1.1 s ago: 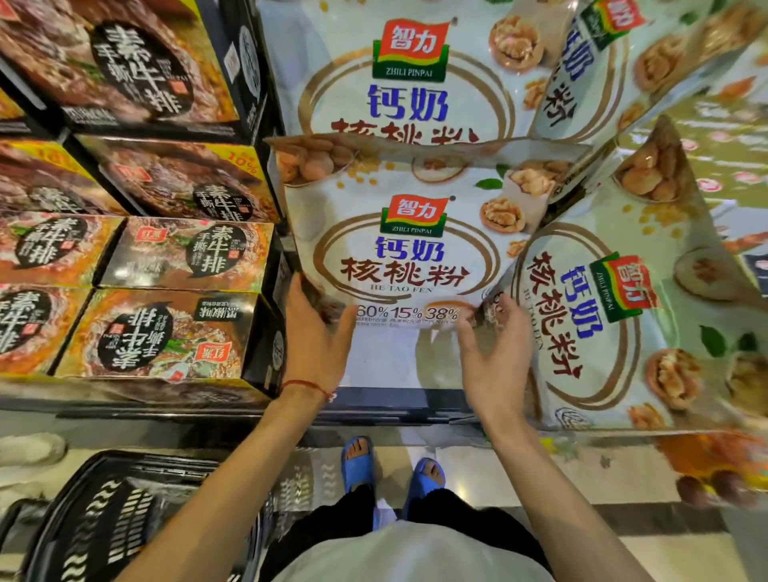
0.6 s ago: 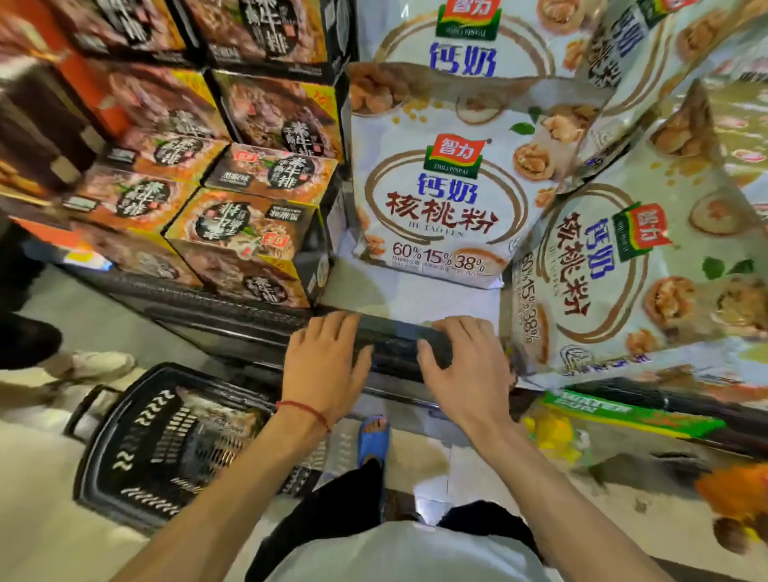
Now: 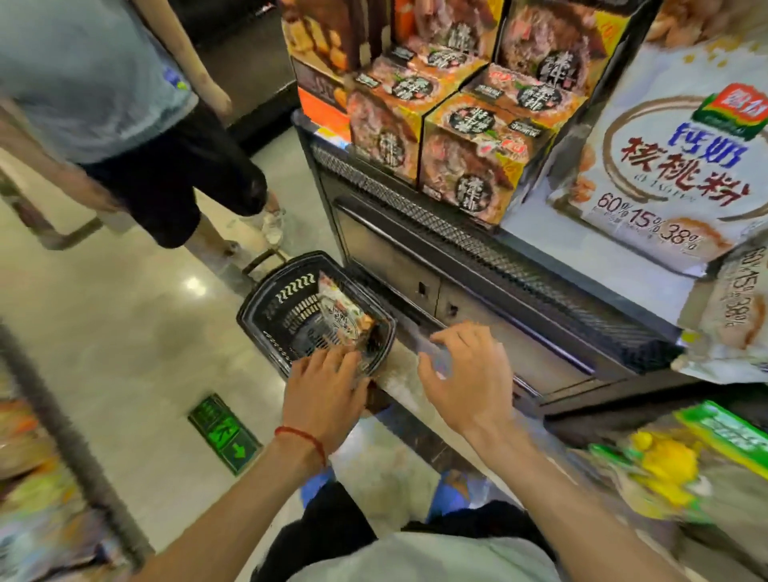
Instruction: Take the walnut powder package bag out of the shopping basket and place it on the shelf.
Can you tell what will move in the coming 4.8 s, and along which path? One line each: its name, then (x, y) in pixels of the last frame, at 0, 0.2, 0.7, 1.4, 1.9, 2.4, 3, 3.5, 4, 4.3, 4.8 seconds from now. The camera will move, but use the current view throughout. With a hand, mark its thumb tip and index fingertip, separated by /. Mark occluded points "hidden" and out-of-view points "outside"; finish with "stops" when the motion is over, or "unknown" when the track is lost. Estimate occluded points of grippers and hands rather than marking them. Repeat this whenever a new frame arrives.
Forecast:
white walnut powder bag: (343, 312) (343, 312) (343, 312) (343, 312) (343, 312) (343, 312) (344, 313) (323, 304) (288, 265) (271, 250) (309, 313)
left hand: (366, 377)/(354, 360) (302, 378)/(294, 363) (212, 363)/(212, 346) (244, 287)/(242, 282) (267, 291)/(268, 286) (294, 319)/(294, 314) (327, 311)/(328, 299) (304, 302)/(305, 298) (264, 265)/(273, 254) (245, 240)/(260, 233) (269, 307)/(287, 276)
right hand: (427, 356)/(436, 349) (353, 362)/(367, 354) (254, 372)/(266, 365) (286, 288)/(297, 287) (290, 314)/(296, 316) (323, 337)/(329, 341) (346, 331)/(356, 333) (324, 330)/(336, 332) (290, 305)/(304, 304) (280, 299)/(295, 298) (324, 374)/(337, 374)

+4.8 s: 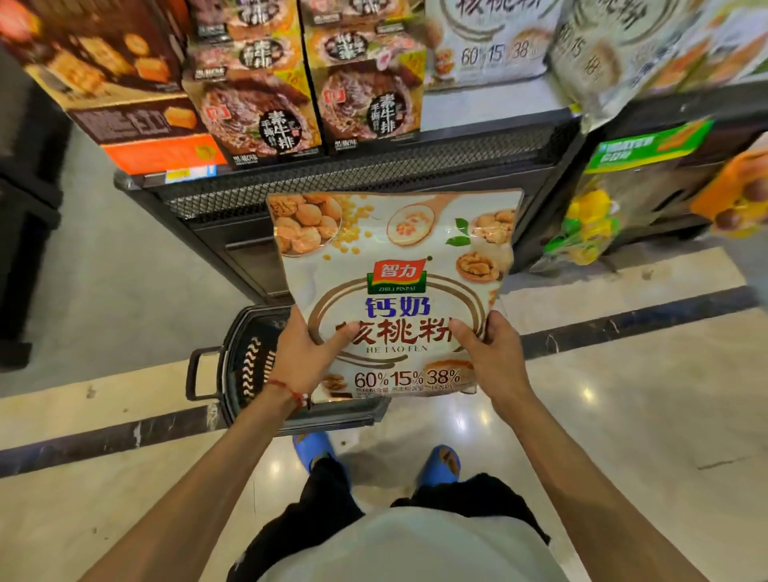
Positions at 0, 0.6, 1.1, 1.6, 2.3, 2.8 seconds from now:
white walnut powder bag: (397, 292) (510, 180) (537, 40) outside (509, 0) (512, 1)
left hand: (356, 326)/(331, 294) (471, 206)/(440, 191) (510, 63)/(465, 47) (501, 16)/outside (491, 19)/(459, 12) (491, 26)/(456, 11)
right hand: (453, 324)/(458, 315) (547, 233)/(572, 209) (560, 90)/(586, 67) (552, 26)/outside (542, 39)/(564, 7) (545, 42)/(570, 11)

